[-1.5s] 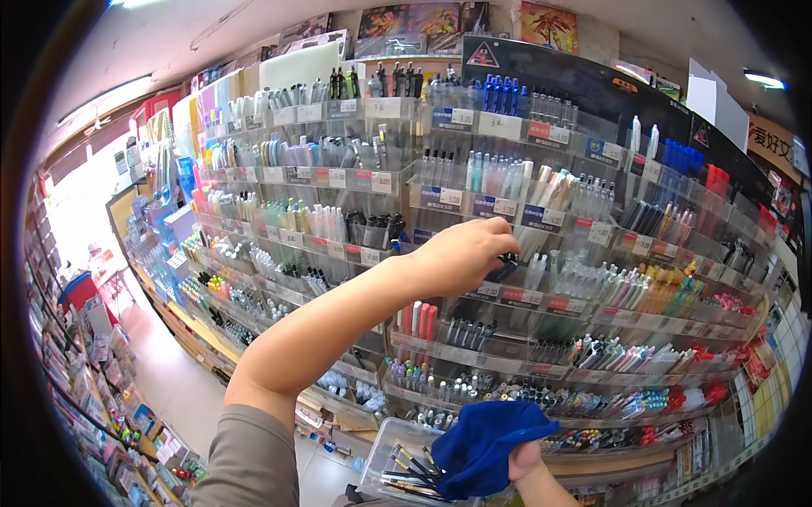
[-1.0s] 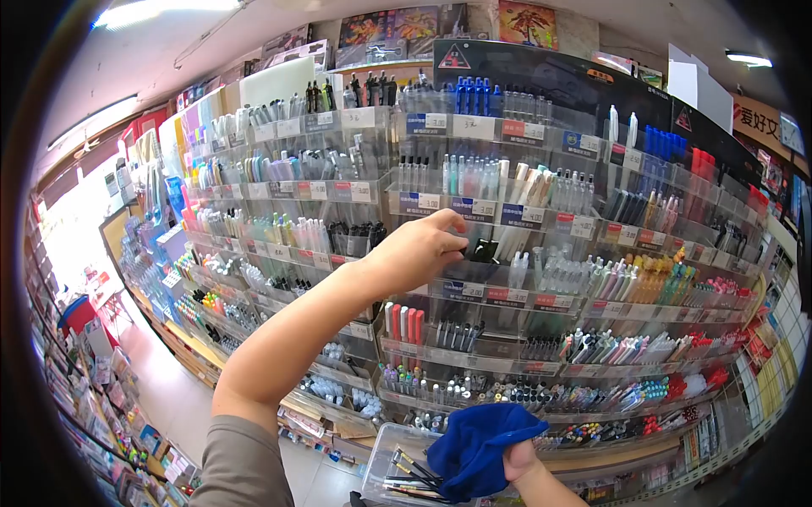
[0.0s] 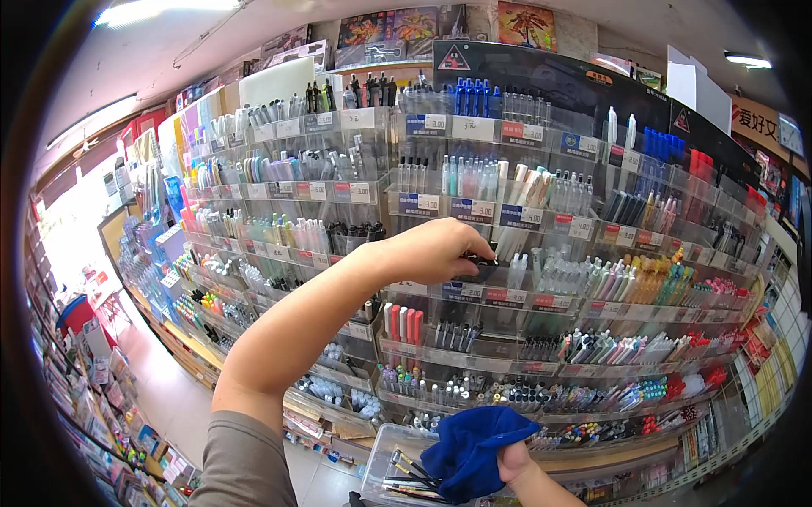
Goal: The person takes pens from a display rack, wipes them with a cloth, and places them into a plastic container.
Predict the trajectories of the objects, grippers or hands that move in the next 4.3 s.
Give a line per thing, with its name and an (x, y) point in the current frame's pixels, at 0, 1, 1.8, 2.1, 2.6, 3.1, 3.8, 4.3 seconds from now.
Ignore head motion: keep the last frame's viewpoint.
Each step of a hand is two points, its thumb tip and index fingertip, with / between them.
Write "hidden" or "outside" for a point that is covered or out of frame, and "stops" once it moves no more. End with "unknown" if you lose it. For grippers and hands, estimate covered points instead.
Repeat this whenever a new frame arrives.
blue cloth: (475, 450) (473, 454) (475, 444) (437, 462) (436, 468) (435, 477) (425, 473) (422, 478)
bunch of black pens: (477, 259) (450, 250) (445, 373) (448, 456) (427, 415) (385, 387) (415, 417) (414, 429)
left hand: (474, 270)/(489, 256) (452, 260)/(457, 246) (427, 326)/(430, 315) (447, 416)/(449, 411) (423, 386)/(428, 375) (394, 378)/(410, 389) (419, 407)/(436, 404) (413, 393)/(421, 414)
right hand: (494, 419)/(455, 423) (488, 429)/(454, 426) (458, 434)/(443, 413) (440, 429)/(427, 429) (441, 452)/(428, 448) (432, 462)/(422, 456) (415, 460)/(409, 460) (412, 465)/(404, 469)

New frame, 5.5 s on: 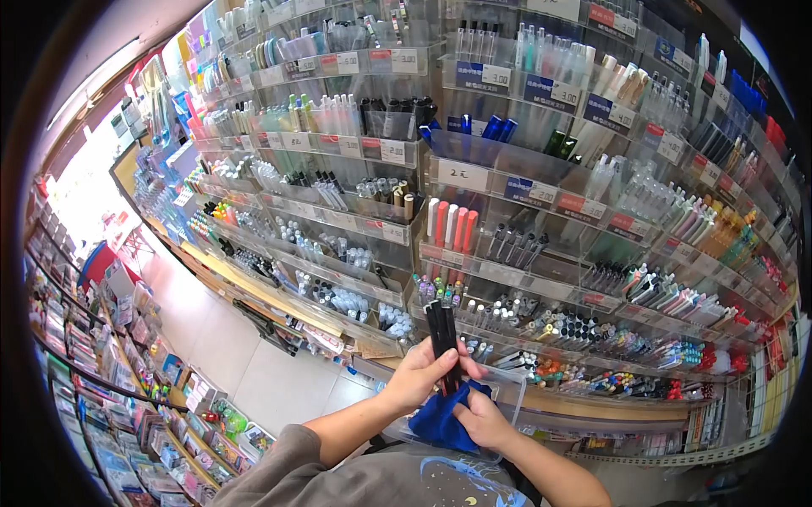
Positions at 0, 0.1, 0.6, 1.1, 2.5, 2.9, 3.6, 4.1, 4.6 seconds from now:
blue cloth: (444, 420) (446, 421) (476, 393) (478, 388) (505, 401) (479, 417) (485, 399) (509, 399) (488, 416)
bunch of black pens: (443, 340) (434, 340) (457, 418) (443, 424) (466, 393) (461, 405) (476, 420) (453, 419) (439, 413)
left hand: (456, 352)/(466, 349) (445, 347)/(455, 345) (474, 411)/(470, 423) (469, 412)/(466, 422) (440, 391)/(455, 379) (451, 392)/(456, 384) (465, 423)/(472, 411) (436, 425)/(448, 413) (571, 187)/(582, 145)
right hand: (447, 404)/(438, 397) (450, 405)/(442, 394) (469, 372)/(477, 359) (475, 384)/(481, 353) (530, 367)/(496, 368) (473, 397)/(473, 396) (498, 357)/(482, 366) (523, 375)/(532, 354) (488, 391)/(487, 379)

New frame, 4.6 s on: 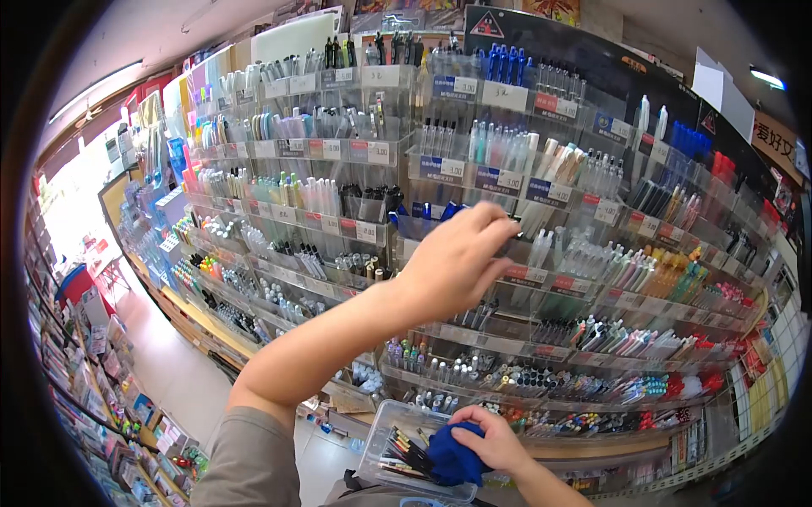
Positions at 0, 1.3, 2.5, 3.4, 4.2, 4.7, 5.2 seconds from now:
blue cloth: (454, 454) (483, 436) (441, 453) (429, 460) (458, 425) (446, 435) (456, 422)
bunch of dark green pens: hidden (452, 184) (434, 405) (406, 394) (417, 466) (413, 461) (425, 441)
left hand: (506, 262)/(514, 227) (400, 148)/(413, 149) (428, 383)/(433, 380) (419, 393)/(423, 389) (441, 448)/(440, 451) (445, 447)/(441, 443) (436, 436)/(439, 434)
right hand: (452, 432)/(451, 423) (515, 389)/(489, 394) (441, 446)/(432, 436) (433, 454)/(425, 442) (481, 384)/(468, 399) (444, 411)/(455, 409) (455, 410)/(459, 399)

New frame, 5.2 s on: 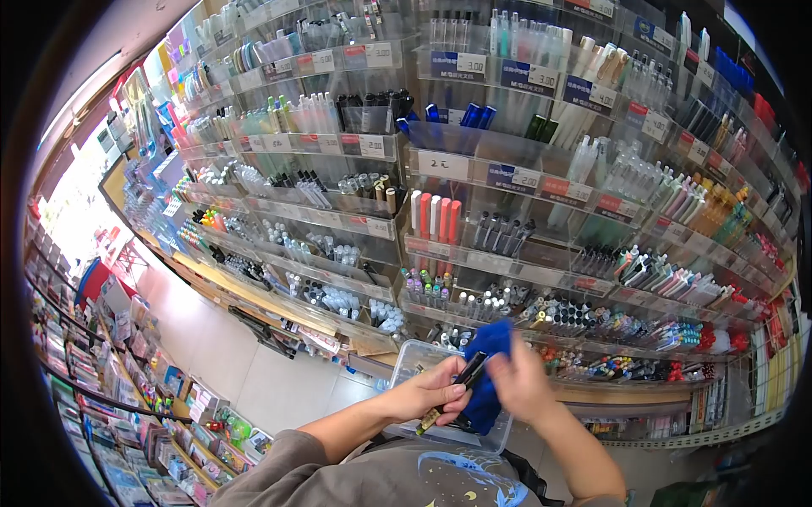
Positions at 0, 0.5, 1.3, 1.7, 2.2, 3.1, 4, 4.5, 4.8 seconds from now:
blue cloth: (487, 370) (498, 372) (471, 385) (491, 381) (511, 380) (485, 396) (485, 397) (482, 394) (482, 381)
bunch of dark green pens: (452, 393) (457, 393) (462, 399) (467, 404) (441, 410) stops
bunch of dark green pens: (542, 128) (542, 128) (542, 128) (542, 128) (542, 128) (544, 129) (533, 123) (511, 116) (497, 68)
left hand: (465, 387)/(467, 383) (464, 387)/(472, 392) (461, 402)/(468, 394) (455, 413)/(464, 407) (465, 380)/(477, 365) (541, 129)/(543, 121) (535, 136)/(531, 122) (511, 123)/(516, 114) (426, 28)/(436, 10)
right hand: (487, 356)/(491, 342) (513, 331)/(508, 329) (479, 357)/(473, 366) (509, 340)/(499, 356) (543, 333)/(524, 349) (496, 361)/(476, 371) (496, 360)/(477, 371) (494, 358)/(473, 365) (516, 343)/(483, 347)

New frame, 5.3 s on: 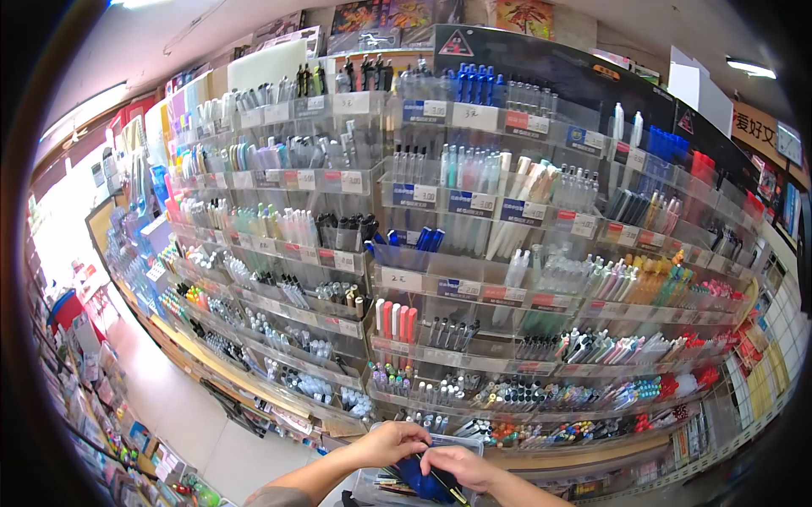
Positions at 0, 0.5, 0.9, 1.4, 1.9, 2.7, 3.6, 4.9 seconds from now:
blue cloth: (429, 477) (425, 476) (429, 469) (415, 474) (438, 460) (430, 446) (438, 344) (440, 350)
bunch of dark green pens: (441, 479) (388, 423) (395, 431) (391, 427) (403, 443) (416, 457) (422, 479) (424, 479)
left hand: (423, 448)/(427, 442) (362, 395)/(367, 391) (364, 403)/(369, 400) (411, 434)/(423, 428) (416, 448)/(422, 442) (428, 467)/(426, 473) (415, 483)/(422, 478) (413, 481)/(418, 477)
right hand: (428, 455)/(421, 468) (429, 475)/(437, 489) (440, 449)/(437, 435) (415, 459)/(409, 445) (451, 441)/(453, 422) (434, 465)/(422, 439) (478, 285)/(479, 237) (509, 283)/(486, 269)

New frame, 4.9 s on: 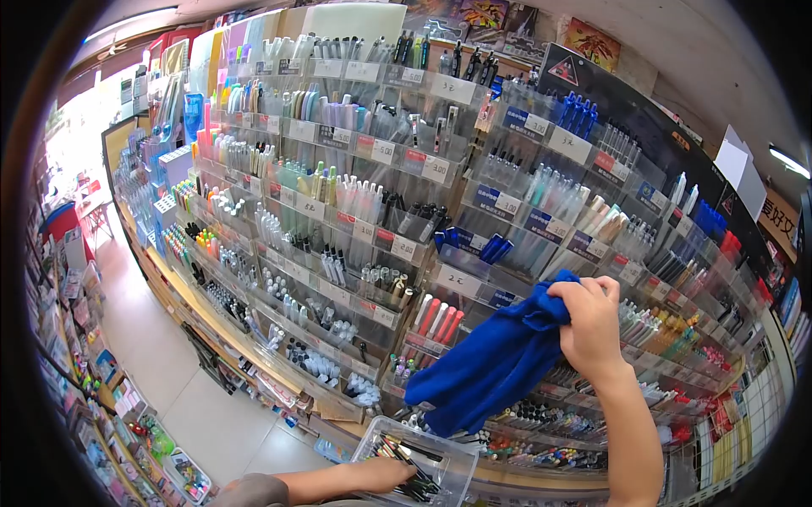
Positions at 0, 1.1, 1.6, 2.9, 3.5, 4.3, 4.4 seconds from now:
blue cloth: (492, 361) (454, 476) (452, 475) (461, 458) (461, 468) stops
bunch of dark green pens: (416, 479) (398, 471) stops
bunch of blue pens: (477, 245) (477, 245) (487, 245) (505, 251) (491, 256) stops
left hand: (402, 478)/(407, 475) (431, 243)/(456, 238) (471, 235)/(482, 231) (519, 260)/(520, 244) (472, 237)/(475, 232) (485, 247)/(485, 242) (494, 253)/(502, 249)
right hand: (569, 311)/(557, 294) (479, 479)/(461, 461) (477, 478)/(462, 458) (492, 439)/(461, 436) (476, 454)/(440, 454) (456, 463)/(433, 459) (464, 471)/(440, 467)

